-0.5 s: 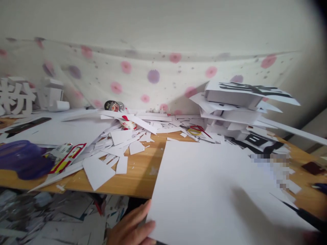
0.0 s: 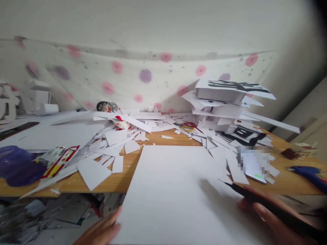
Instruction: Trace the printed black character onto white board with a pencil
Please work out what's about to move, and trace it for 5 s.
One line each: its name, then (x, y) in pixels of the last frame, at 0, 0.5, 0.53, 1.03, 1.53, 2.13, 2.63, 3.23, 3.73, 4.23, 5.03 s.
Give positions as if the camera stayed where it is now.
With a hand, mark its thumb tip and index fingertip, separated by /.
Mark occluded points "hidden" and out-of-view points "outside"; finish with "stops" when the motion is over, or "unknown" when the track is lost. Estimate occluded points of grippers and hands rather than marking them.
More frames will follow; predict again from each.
large white foam board: (188, 175) (175, 167) (175, 167) (176, 163) (177, 163) (176, 162) (174, 165) (174, 166) (174, 166) (175, 166) (165, 171)
black utility knife: hidden (239, 180) (239, 180) (234, 181) (226, 179) (225, 184) (221, 185) (221, 186) (221, 187) (221, 187) (232, 197)

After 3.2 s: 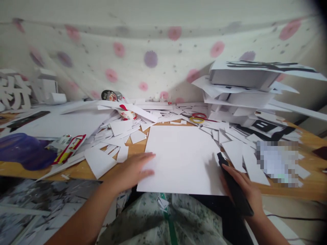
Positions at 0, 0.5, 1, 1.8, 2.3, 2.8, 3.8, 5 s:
large white foam board: (181, 159) (181, 159) (182, 159) (172, 165) (170, 153) (184, 147) (189, 148) (184, 147)
black utility knife: (235, 185) (235, 186) (234, 186) (250, 200) (239, 179) (247, 164) (236, 184) (198, 185)
left hand: (151, 167)/(153, 153) (144, 140)/(147, 139) (130, 153)/(129, 156) (134, 165)/(133, 159) unknown
right hand: (223, 178)/(223, 166) (224, 178)/(223, 167) (224, 178)/(223, 167) (227, 184)/(229, 171) (222, 170)/(225, 158) (234, 159)/(231, 149) (209, 172)/(210, 164) (176, 174)/(177, 171)

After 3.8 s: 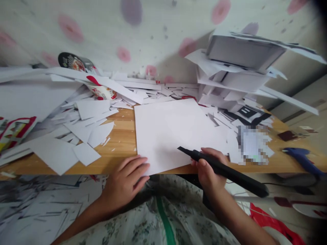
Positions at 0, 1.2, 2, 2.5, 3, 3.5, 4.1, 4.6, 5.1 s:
black utility knife: (222, 170) (185, 175) (181, 191) (184, 196) (195, 214) (195, 179) (192, 179) (192, 177) (190, 184)
left hand: (146, 174)/(150, 167) (148, 168)/(152, 158) (148, 166)/(153, 156) (148, 165)/(153, 157) (146, 164)/(153, 158) (148, 165)/(153, 157) stops
right hand: (197, 159)/(198, 151) (161, 163)/(163, 160) (162, 170)/(160, 170) (165, 174)/(161, 172) (173, 186)/(167, 178) (171, 167)/(168, 161) (168, 167)/(165, 160) (168, 166)/(165, 160) (167, 170)/(163, 164)

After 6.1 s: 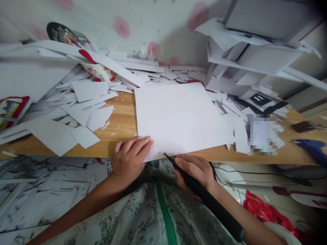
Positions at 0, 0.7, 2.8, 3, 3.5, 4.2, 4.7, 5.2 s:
black utility knife: (204, 196) (204, 170) hidden (222, 168) (211, 163) (195, 161) (208, 165) (209, 175)
left hand: (149, 150)/(154, 142) (149, 150)/(154, 142) (152, 157)/(158, 146) (151, 158)/(158, 147) (148, 159)/(152, 151) (147, 159)/(152, 152) (147, 160)/(151, 153) (147, 160)/(150, 154)
right hand: (179, 169)/(174, 163) (177, 155)/(174, 150) unknown

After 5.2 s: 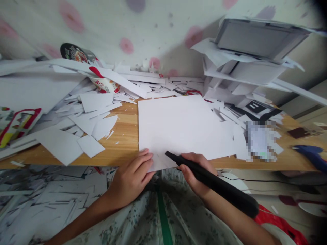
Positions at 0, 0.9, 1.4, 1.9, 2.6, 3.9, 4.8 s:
large white foam board: (182, 131) (183, 138) (190, 150) (152, 136) (150, 135) stops
black utility knife: (212, 182) (240, 169) outside (218, 114) (226, 158) (220, 154) (218, 161)
right hand: (182, 165)/(182, 158) (217, 156)/(211, 144) (265, 182)/(266, 161) (206, 109)/(203, 108) (199, 146)/(199, 141) (195, 146)/(193, 140) (194, 150)/(192, 146)

